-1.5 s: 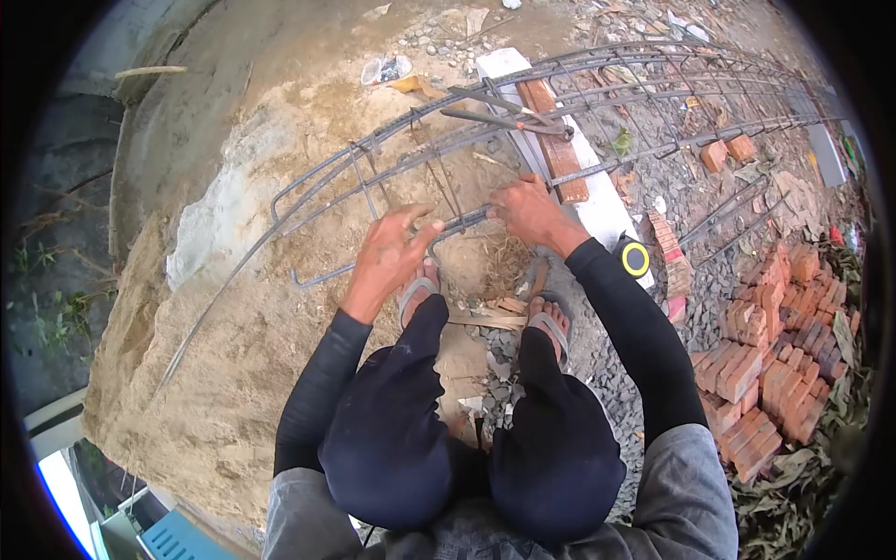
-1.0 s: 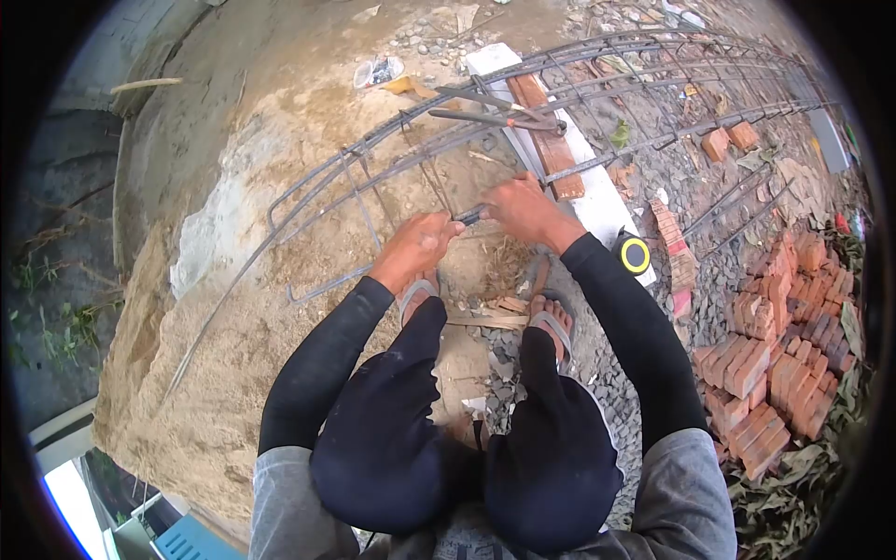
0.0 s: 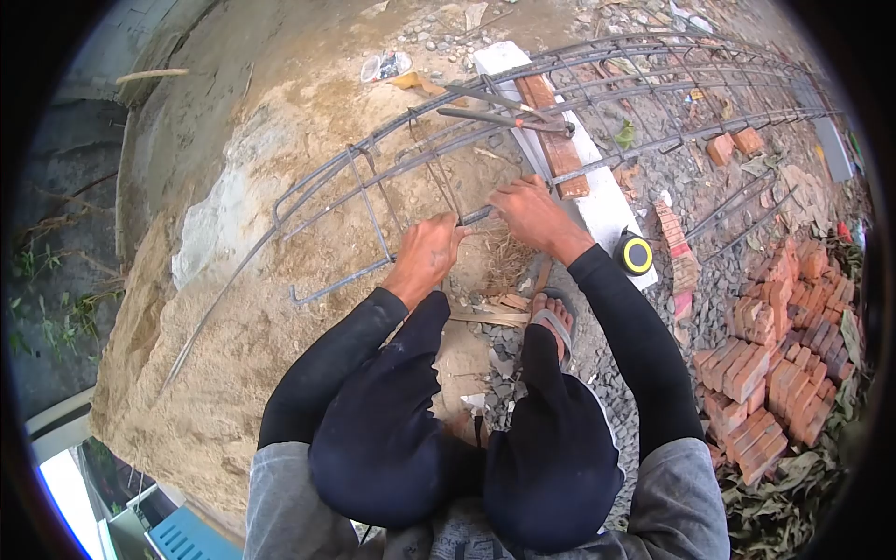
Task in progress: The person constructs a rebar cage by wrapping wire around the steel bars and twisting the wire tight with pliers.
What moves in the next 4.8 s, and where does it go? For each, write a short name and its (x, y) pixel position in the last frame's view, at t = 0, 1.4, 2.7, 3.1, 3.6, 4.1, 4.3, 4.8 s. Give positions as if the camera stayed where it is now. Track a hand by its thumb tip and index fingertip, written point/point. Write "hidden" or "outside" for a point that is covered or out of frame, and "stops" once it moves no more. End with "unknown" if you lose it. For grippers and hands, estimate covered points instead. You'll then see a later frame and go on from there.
thin piece of tie wire: hidden (640, 413) (654, 401) (629, 390) (574, 112) (616, 143) (579, 187) (518, 219)
right hand: (502, 216)/(497, 208) (653, 408)/(654, 407) (670, 396)/(668, 391) (634, 383)/(632, 386) (568, 107)/(574, 98) (627, 121)/(619, 125) (592, 181)/(583, 179) (532, 195)/(536, 173)

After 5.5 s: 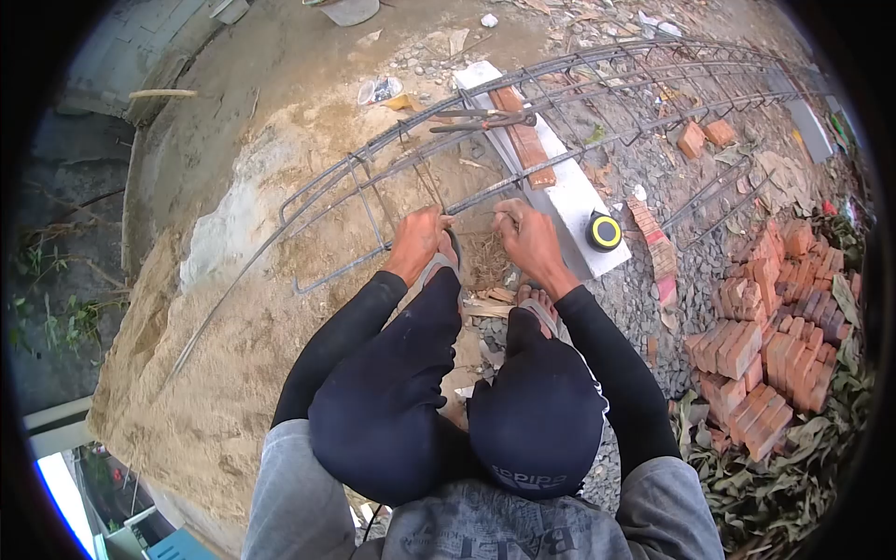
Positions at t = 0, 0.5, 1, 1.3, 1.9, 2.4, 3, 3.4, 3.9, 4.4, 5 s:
thin piece of tie wire: (483, 224) (479, 211) (445, 203) (445, 205) (448, 209) stops
right hand: (503, 218)/(501, 210) (501, 210)/(505, 209) (460, 188)/(458, 186) (460, 196)/(462, 190) (459, 204)/(466, 203) (458, 196)/(463, 193) (460, 211)/(458, 215) (460, 222)/(458, 229) (458, 223)/(460, 231) (456, 217)/(465, 220) (454, 225)/(463, 225)

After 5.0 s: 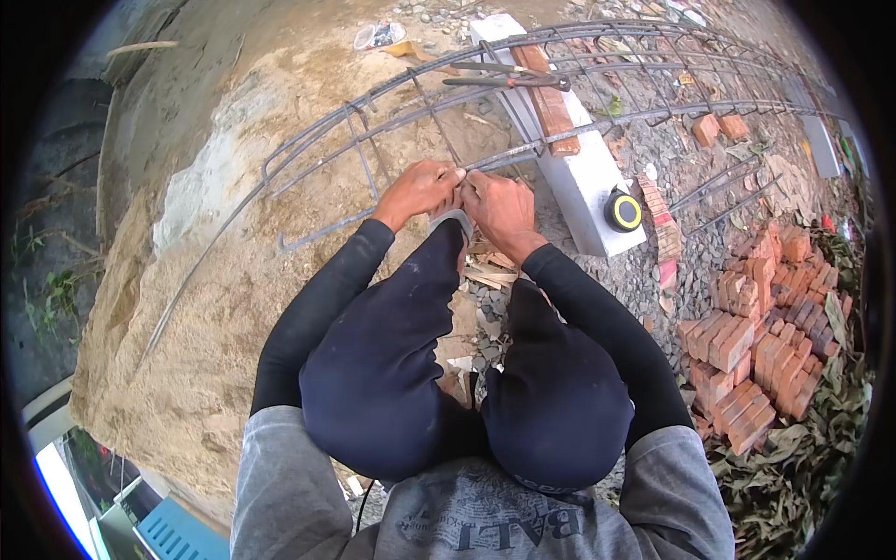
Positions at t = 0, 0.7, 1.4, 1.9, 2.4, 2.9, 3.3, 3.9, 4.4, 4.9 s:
left hand: (464, 177)/(454, 175) (466, 186)/(454, 184) (468, 178)/(456, 175) (470, 172)/(458, 167) (447, 173)/(436, 180) (472, 176)/(465, 170) (469, 175)/(467, 166) (480, 157)/(472, 147) (483, 158)/(463, 124) (484, 161)/(465, 125)
right hand: (467, 187)/(476, 188) (464, 233)/(452, 214) (505, 185)/(501, 158) (445, 217)/(442, 185) (421, 219)/(410, 194) (480, 221)/(476, 210) (435, 148)/(450, 148) (454, 153)/(469, 144) (472, 150)/(478, 132) (456, 163)/(458, 155)

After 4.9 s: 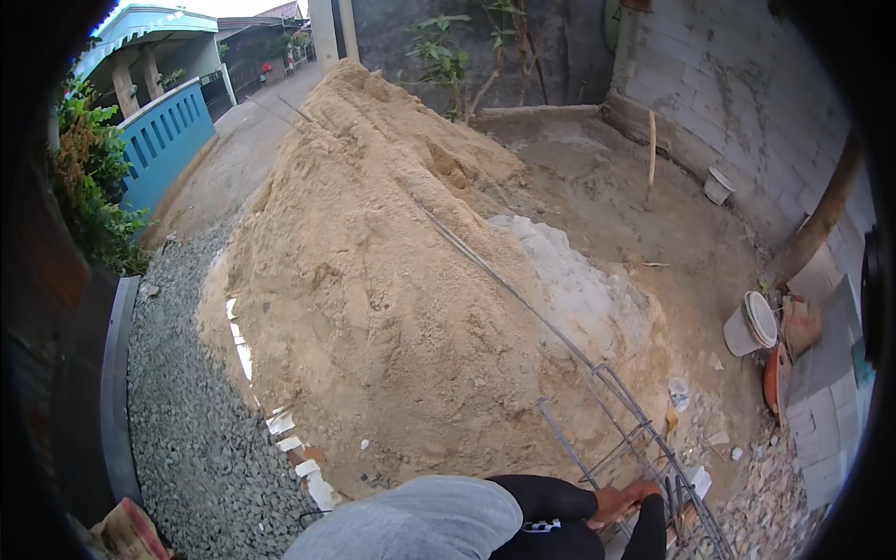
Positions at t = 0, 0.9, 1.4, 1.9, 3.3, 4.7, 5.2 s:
long-handled metal pliers: (675, 505) (675, 505) (675, 505) (675, 505) (675, 505) (611, 558) (598, 554)
left hand: (618, 519)/(636, 497) (631, 507)/(631, 504) (612, 520)/(615, 513) stops
right hand: (615, 504)/(619, 502) (621, 495)/(623, 501) (643, 480)/(634, 496) (624, 526)/(622, 524) (664, 529)/(658, 533) outside/(624, 544) (598, 558)/(618, 542)

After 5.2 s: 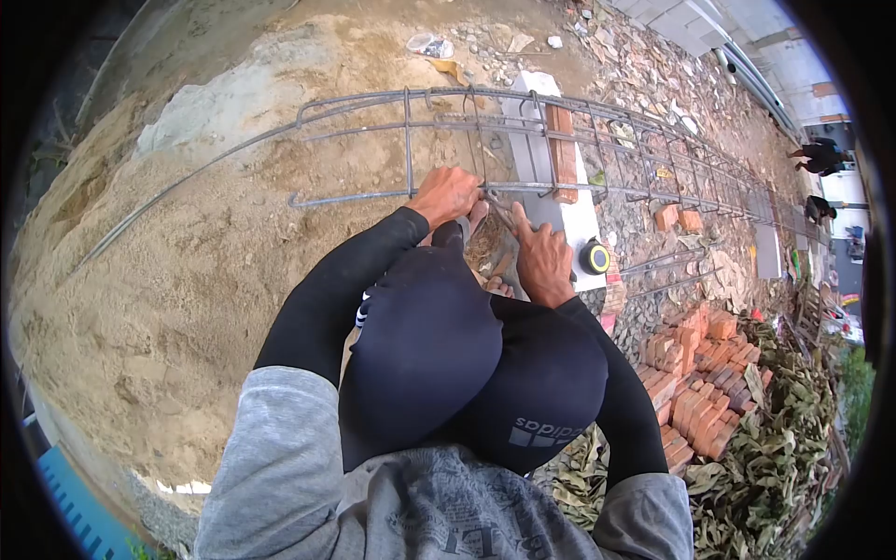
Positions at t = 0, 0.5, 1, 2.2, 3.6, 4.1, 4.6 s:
long-handled metal pliers: (521, 232) (511, 241) (486, 240) (490, 242) (485, 243) (498, 252) (494, 250)
left hand: (476, 194)/(470, 190) (476, 194)/(472, 189) (473, 193)/(473, 187) (413, 183)/(391, 163) (413, 198)/(401, 191) stops
right hand: (522, 241)/(519, 209) (506, 241)/(511, 214) (490, 247)/(501, 216) (496, 243)/(501, 217) (490, 248)/(500, 216) (497, 244)/(487, 248) (498, 261)/(507, 248)

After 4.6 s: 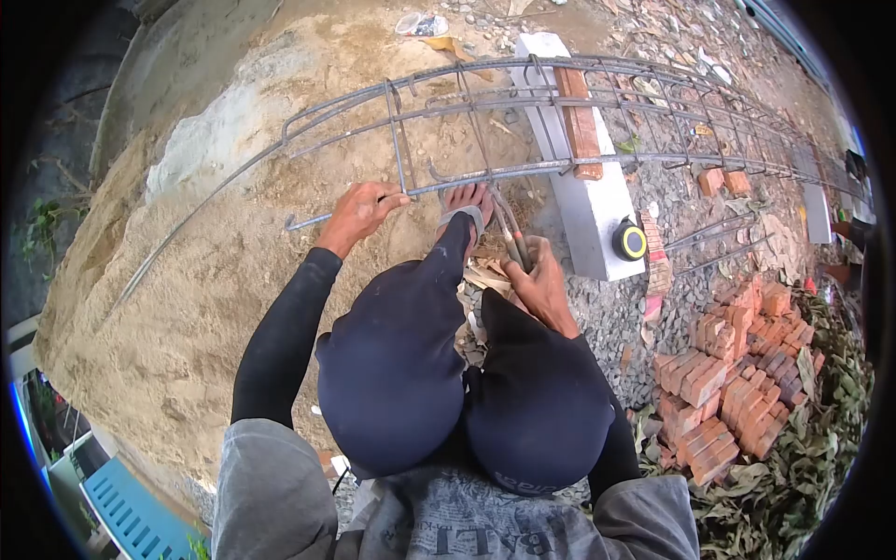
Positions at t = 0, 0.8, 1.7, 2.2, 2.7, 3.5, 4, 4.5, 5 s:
right hand: (513, 259)/(524, 241) (515, 250)/(493, 259) (510, 258)/(516, 237) (503, 252)/(512, 231) (515, 262)/(518, 239) (532, 248)/(536, 235) (510, 252)/(519, 230) (504, 256)/(514, 227) (520, 263)/(529, 251)

